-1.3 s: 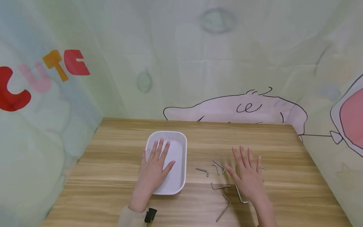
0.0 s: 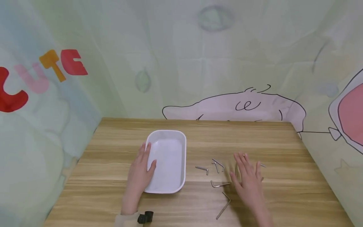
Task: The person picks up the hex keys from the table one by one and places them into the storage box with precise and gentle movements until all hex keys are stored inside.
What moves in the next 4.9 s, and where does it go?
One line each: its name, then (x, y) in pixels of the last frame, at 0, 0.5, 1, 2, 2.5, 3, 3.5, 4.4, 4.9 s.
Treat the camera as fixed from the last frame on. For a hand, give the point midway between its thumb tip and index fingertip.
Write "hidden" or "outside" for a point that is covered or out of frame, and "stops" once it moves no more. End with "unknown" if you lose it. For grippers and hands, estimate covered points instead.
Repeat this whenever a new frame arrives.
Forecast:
left hand: (147, 151) (147, 152) (146, 152) (146, 153) (146, 154) (146, 154) (143, 153) (139, 155) (139, 155)
right hand: (225, 162) (223, 166) (220, 169) (209, 183) (209, 185) (209, 185) (210, 185) (212, 183) (212, 180)

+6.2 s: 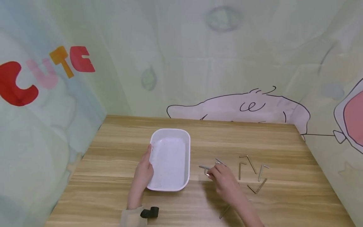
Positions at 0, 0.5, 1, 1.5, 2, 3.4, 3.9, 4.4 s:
long silver hex key: (210, 175) (198, 177) (190, 178) (184, 176) (179, 174) (169, 173) stops
right hand: (201, 173) (190, 175) (184, 177) (177, 175) (174, 172) (165, 171) stops

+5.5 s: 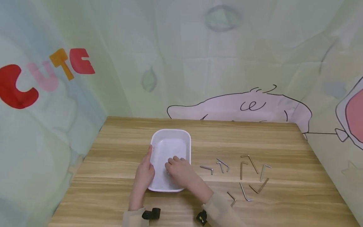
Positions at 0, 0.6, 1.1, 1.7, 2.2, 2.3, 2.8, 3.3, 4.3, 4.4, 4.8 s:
right hand: (162, 169) (162, 168) (161, 168) (164, 167) (169, 165) (169, 165) (173, 165) (181, 162) (190, 162) (190, 162) (194, 163)

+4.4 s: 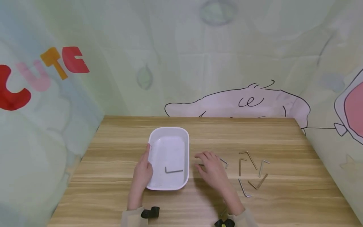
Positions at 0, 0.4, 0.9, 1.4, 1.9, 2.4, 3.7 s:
right hand: (189, 160) (192, 161) (195, 163) stops

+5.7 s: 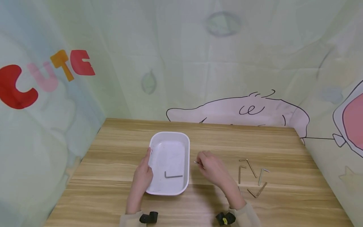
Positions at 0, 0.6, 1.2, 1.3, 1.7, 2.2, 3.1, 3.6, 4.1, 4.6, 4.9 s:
short silver hex key: (198, 163) (193, 161) (189, 161) (188, 160) (184, 160) (178, 160) (170, 163) (171, 164) (171, 165) stops
right hand: (192, 163) (189, 161) (184, 161) (184, 160) (179, 159) (173, 160) (164, 162) stops

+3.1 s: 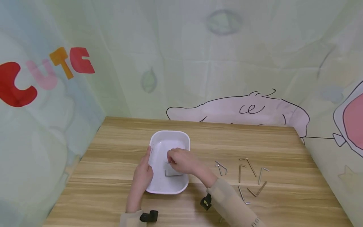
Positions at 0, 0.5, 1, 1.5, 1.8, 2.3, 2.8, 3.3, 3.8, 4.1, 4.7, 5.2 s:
right hand: (165, 161) (166, 161) (167, 162) (166, 162) (166, 162) (167, 163) (168, 164) (170, 164) (174, 167) (175, 168) (181, 174) (189, 180)

